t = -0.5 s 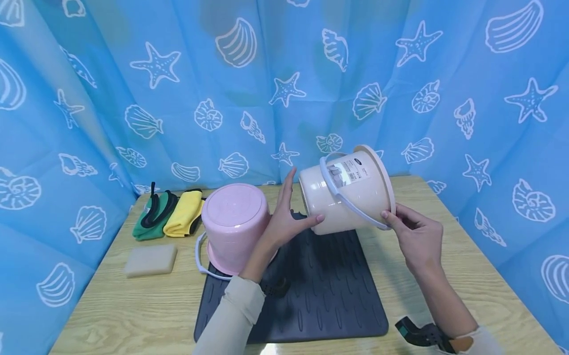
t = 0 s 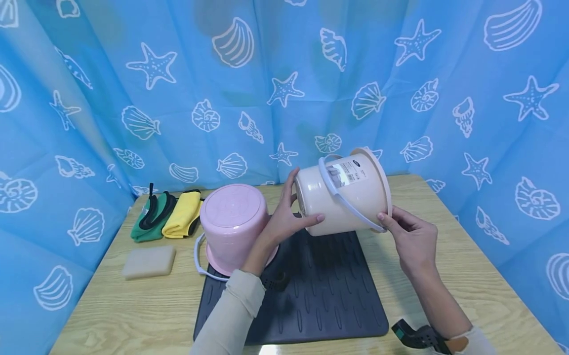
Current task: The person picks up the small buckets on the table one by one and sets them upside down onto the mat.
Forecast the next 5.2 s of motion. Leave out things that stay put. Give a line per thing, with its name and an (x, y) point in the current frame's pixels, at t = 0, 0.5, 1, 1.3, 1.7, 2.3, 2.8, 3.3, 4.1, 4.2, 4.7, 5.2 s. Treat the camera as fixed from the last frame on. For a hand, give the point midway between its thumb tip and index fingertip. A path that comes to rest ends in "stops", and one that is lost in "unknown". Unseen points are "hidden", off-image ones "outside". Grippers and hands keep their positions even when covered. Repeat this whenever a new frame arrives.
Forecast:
beige plastic bucket: (342, 194) (339, 195) (333, 191) (333, 195) (332, 199) (330, 203) (329, 207) (325, 208) (324, 214) stops
left hand: (312, 188) (311, 185) (309, 180) (311, 182) (313, 184) (314, 186) (317, 187) (316, 187) (325, 192) stops
right hand: (382, 209) (377, 211) (377, 224) (374, 243) (365, 266) (355, 291) (352, 306) stops

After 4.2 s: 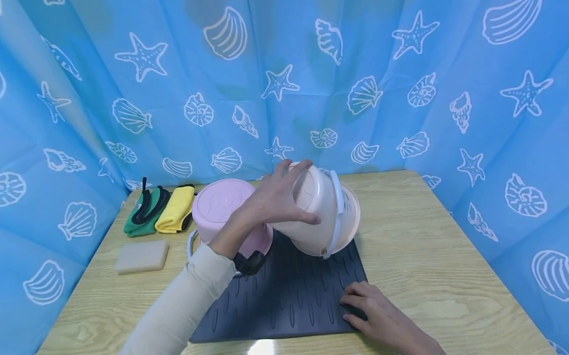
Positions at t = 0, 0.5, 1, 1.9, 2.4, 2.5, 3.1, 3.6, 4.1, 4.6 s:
left hand: (319, 188) (321, 187) (323, 188) (324, 190) (329, 190) (330, 190) (333, 190) (337, 191) (339, 192) (343, 194)

